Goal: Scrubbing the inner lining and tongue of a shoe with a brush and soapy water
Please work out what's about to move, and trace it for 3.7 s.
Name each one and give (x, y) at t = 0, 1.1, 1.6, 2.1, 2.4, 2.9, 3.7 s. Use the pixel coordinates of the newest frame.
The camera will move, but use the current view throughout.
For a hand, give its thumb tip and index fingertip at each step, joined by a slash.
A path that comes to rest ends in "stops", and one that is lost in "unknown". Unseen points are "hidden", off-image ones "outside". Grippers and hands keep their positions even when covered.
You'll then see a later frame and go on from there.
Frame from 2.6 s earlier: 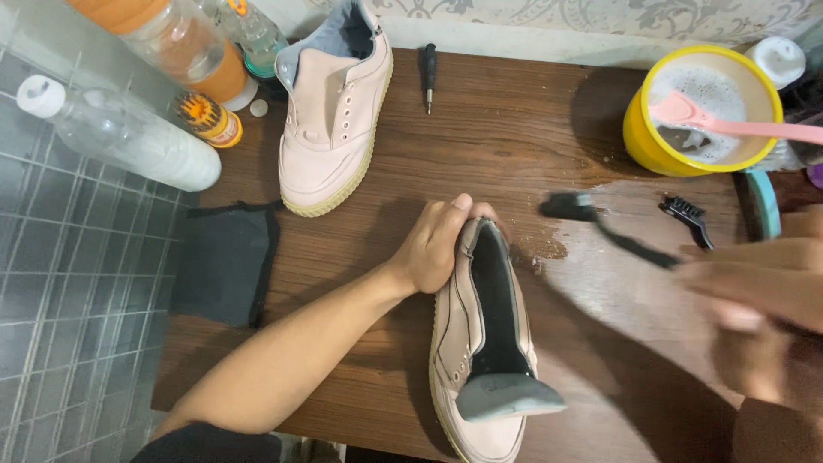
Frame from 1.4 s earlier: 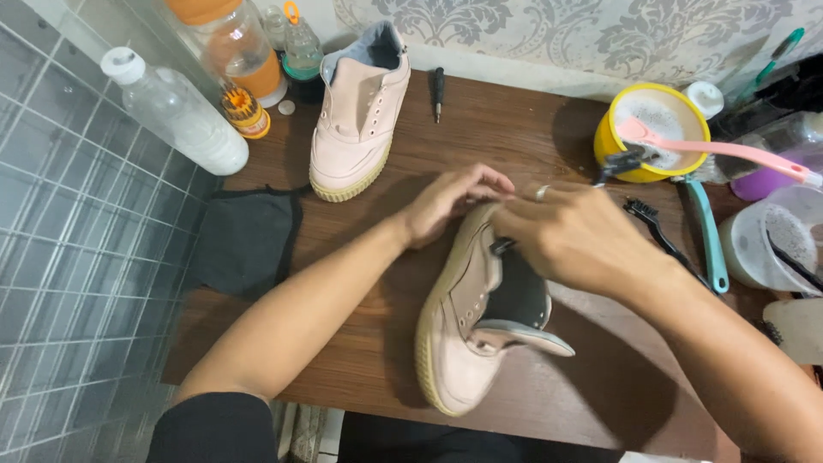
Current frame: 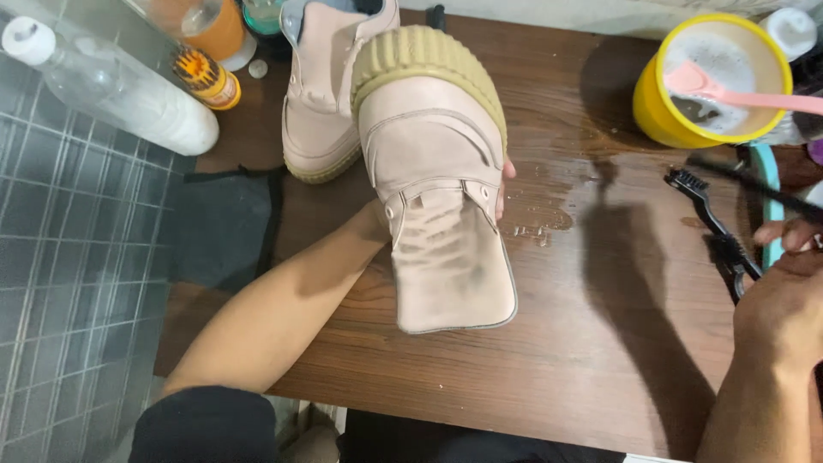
pale pink sneaker: (435, 174) (447, 145) (444, 189) (432, 176) (391, 219) (381, 224) (391, 203)
long black scrubbing brush: (778, 195) (778, 131) outside (646, 243) (629, 257) (631, 270) (651, 248)
left hand: (379, 91)/(454, 68) (479, 246)/(515, 190) (497, 256)/(535, 248) (477, 247)/(509, 242) (423, 221)/(447, 218) (428, 238)/(449, 235) (432, 245)/(449, 242)
right hand: outside/(812, 229) outside/(818, 133) outside (657, 239)/(661, 245) (654, 253)/(638, 262) (660, 281)/(639, 281) (667, 245)/(656, 254)

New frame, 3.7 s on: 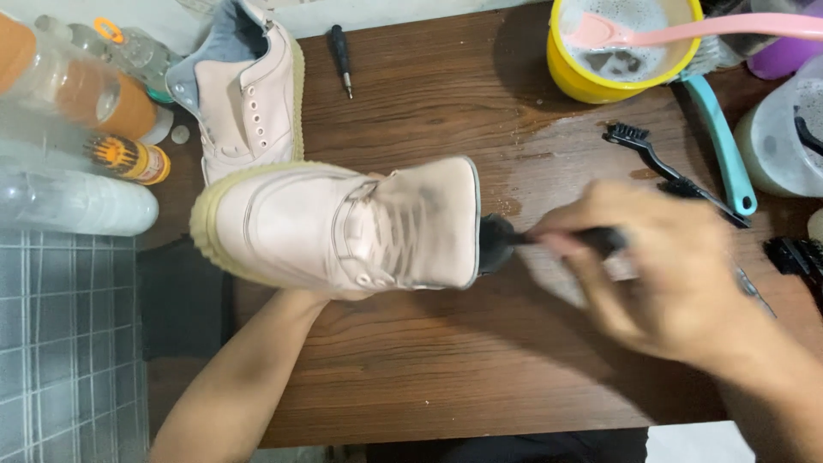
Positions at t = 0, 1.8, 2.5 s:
pale pink sneaker: (347, 229) (333, 198) (344, 195)
long black scrubbing brush: (540, 238) (507, 189) (496, 194)
left hand: (398, 260)/(416, 251) (399, 254)/(428, 254) (402, 268)/(432, 256)
right hand: (551, 233)/(549, 243) (523, 177)/(521, 181) (518, 184)/(519, 187)

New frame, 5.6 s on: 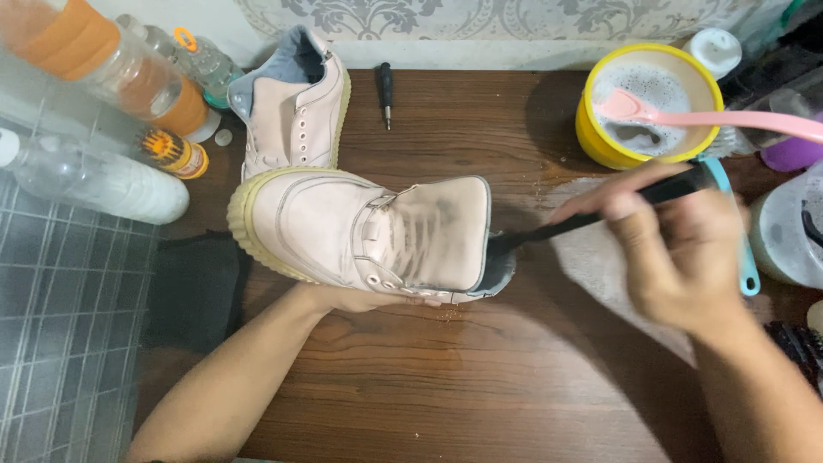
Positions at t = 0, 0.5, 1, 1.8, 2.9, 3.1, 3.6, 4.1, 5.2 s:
pale pink sneaker: hidden hidden (363, 235) (367, 232) (365, 235) (370, 228) (369, 230) (364, 235) (369, 285)
long black scrubbing brush: (592, 216) (574, 234) (541, 243) (525, 249) (536, 249) (518, 258) (526, 252) (545, 238) (775, 174)
right hand: (598, 200)/(573, 221) (583, 225)/(570, 233) (555, 233)/(542, 233) (548, 235)/(549, 255) (558, 239)/(545, 237) (538, 248)/(526, 246) (548, 241)/(540, 243) (544, 234)/(535, 236) outside

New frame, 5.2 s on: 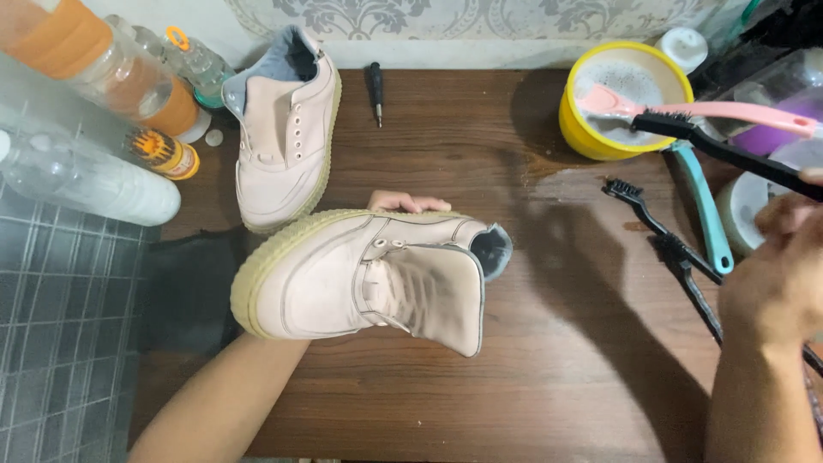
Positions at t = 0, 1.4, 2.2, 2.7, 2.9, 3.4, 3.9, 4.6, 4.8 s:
pale pink sneaker: (366, 277) hidden hidden (365, 201) (370, 167) stops
long black scrubbing brush: (739, 157) (587, 245) (605, 223) (558, 177) (520, 130) (490, 125) (525, 107) (538, 89) (505, 122)
right hand: outside/(800, 177) (611, 244)/(596, 244) (636, 208)/(618, 215) (589, 140)/(578, 161) (538, 77)/(532, 99) (512, 78)/(507, 90) (545, 65)/(527, 92) (574, 31)/(549, 58) (534, 76)/(518, 97)

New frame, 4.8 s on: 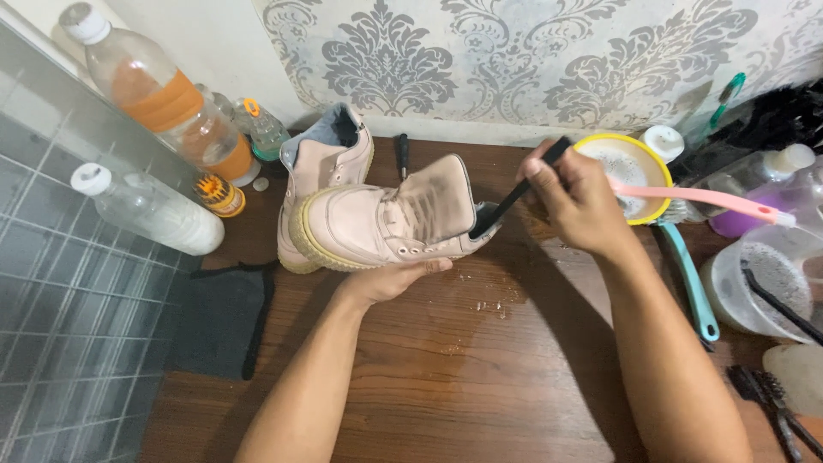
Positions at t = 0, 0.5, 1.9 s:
long black scrubbing brush: (514, 195) (523, 188) (535, 176)
right hand: (538, 162)/(525, 177) (545, 156)/(531, 171) (551, 150)/(539, 168)

